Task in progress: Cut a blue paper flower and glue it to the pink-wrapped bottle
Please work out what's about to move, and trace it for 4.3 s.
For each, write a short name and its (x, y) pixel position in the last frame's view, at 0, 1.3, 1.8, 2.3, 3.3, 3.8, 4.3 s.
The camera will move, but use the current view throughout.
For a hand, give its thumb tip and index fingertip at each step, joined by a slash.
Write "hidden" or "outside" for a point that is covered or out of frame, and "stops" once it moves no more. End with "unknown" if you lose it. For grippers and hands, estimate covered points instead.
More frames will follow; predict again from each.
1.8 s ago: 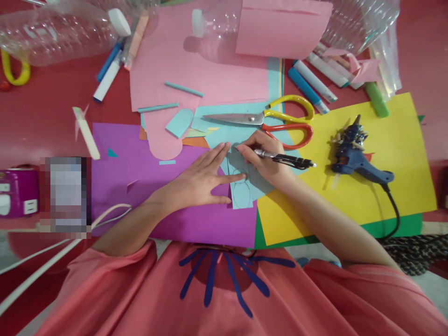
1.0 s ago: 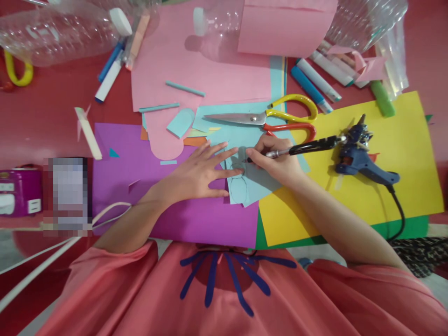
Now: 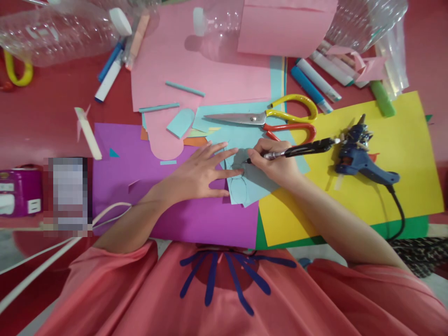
black pen: (291, 151) (295, 150) (297, 146) (293, 149) (293, 146) (295, 144) (296, 141)
light blue paper strip with drawn petals: (236, 174) (236, 173) (240, 182) stops
left hand: (227, 193)/(241, 175) (226, 192)/(240, 174) (232, 202)/(244, 183) stops
right hand: (246, 152)/(259, 162) (248, 145)/(261, 156) (252, 140)/(263, 151) (246, 144)/(258, 152) (249, 142)/(262, 152) (250, 144)/(265, 155) (252, 149)/(267, 158)

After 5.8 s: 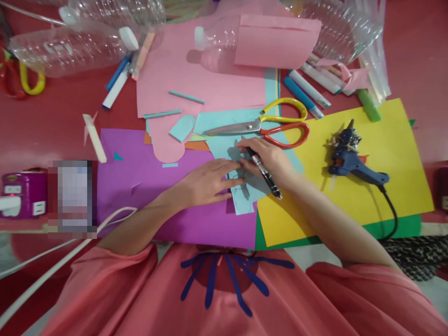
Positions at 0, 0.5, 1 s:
black pen: (263, 172) (267, 175) (286, 163)
light blue paper strip with drawn petals: (240, 182) (242, 183) (238, 171)
left hand: (232, 192)/(243, 182) (227, 190)/(244, 182) (235, 176)/(231, 138)
right hand: (242, 159)/(234, 150) (238, 163)/(234, 154) (248, 152)/(252, 140)

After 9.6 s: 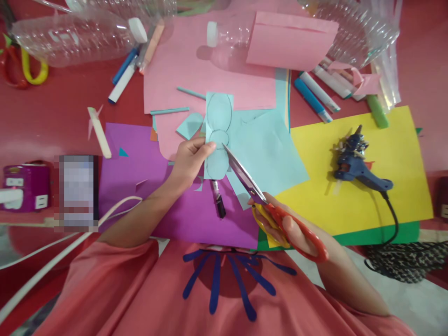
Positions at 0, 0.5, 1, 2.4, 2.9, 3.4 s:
light blue paper strip with drawn petals: (219, 137) (222, 140) (221, 141) (221, 148) (222, 152) (222, 154)
left hand: (217, 143)/(196, 160) (221, 146)/(201, 164) (222, 147)/(201, 165) (223, 154)/(214, 168) (232, 161)/(221, 170) (238, 162)/(225, 177)

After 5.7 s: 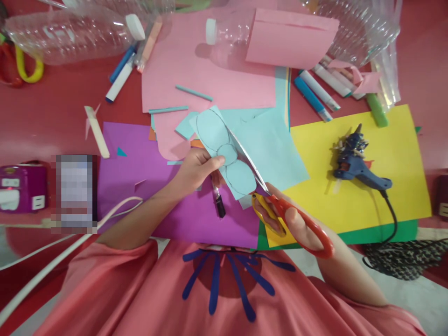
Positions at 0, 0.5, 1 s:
left hand: (227, 161)/(221, 178) (221, 155)/(199, 171) (217, 150)/(195, 164)

